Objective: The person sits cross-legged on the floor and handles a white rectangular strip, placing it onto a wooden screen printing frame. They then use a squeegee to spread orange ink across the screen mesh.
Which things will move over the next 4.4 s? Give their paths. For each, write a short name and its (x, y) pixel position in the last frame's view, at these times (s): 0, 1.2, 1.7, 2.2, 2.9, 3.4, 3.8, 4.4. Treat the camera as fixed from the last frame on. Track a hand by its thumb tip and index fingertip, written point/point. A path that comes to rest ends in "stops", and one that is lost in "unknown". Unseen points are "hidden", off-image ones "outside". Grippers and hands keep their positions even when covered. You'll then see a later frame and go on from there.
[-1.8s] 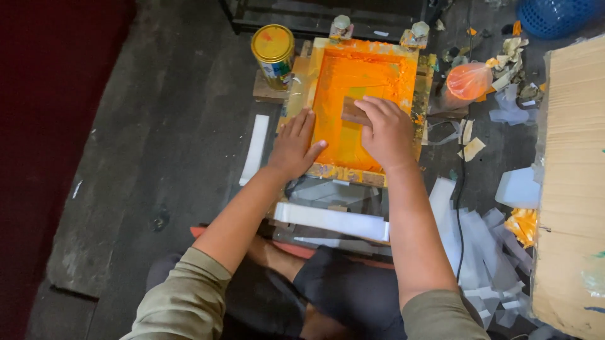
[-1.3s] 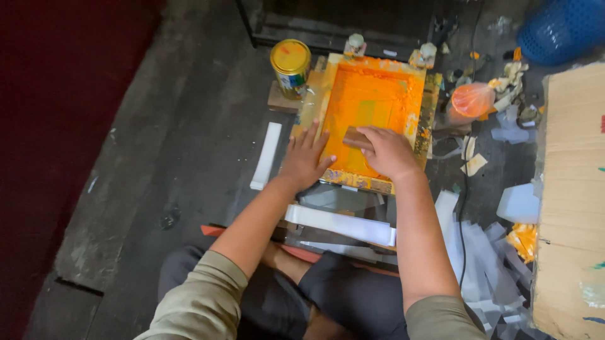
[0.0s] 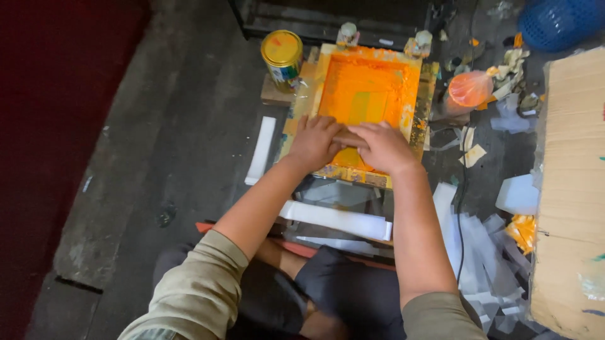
wooden squeegee: (351, 138) (354, 130) (348, 165) (352, 122) (345, 163) (350, 126) (348, 146) (347, 136)
left hand: (341, 145)/(343, 127) (343, 136)/(346, 123) (334, 168)/(336, 157) (341, 124)/(348, 110) (334, 163)/(336, 153) (339, 130)/(346, 114) (337, 151)/(342, 137) (336, 138)/(342, 124)
right hand: (360, 147)/(348, 130) (365, 138)/(358, 122) (356, 175)/(353, 168) (368, 131)/(358, 115) (349, 175)/(350, 172) (364, 136)/(354, 118) (354, 158)/(351, 138) (357, 142)/(350, 129)

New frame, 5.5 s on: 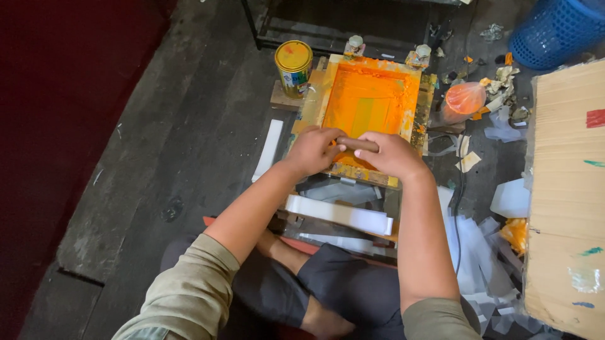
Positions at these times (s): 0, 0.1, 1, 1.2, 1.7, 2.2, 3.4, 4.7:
wooden squeegee: (356, 144) (360, 136) (354, 156) (356, 148) (357, 132) (351, 159) (348, 165) (352, 159)
left hand: (346, 145)/(348, 137) (348, 137)/(352, 128) (343, 161)/(346, 150) (346, 151)/(349, 142) (349, 141)/(353, 129) (341, 159)/(345, 152) (338, 172)/(345, 158) (337, 159)/(347, 152)
right hand: (359, 152)/(356, 150) (363, 144)/(358, 134) (361, 167)/(354, 158) (363, 155)/(356, 145) (368, 141)/(359, 123) (360, 170)/(352, 155) (356, 171)/(350, 160) (359, 167)/(355, 158)

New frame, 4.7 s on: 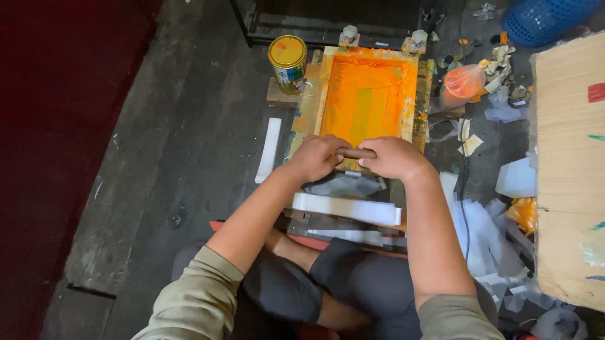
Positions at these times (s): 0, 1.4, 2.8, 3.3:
wooden squeegee: (356, 153) (357, 141) (400, 148) (392, 156)
left hand: (341, 155)/(351, 146) (347, 144)/(354, 133) (319, 177)/(307, 145) (318, 172)/(306, 148)
right hand: (364, 161)/(359, 152) (368, 148)/(358, 136) (412, 161)/(400, 141) (383, 182)/(387, 147)

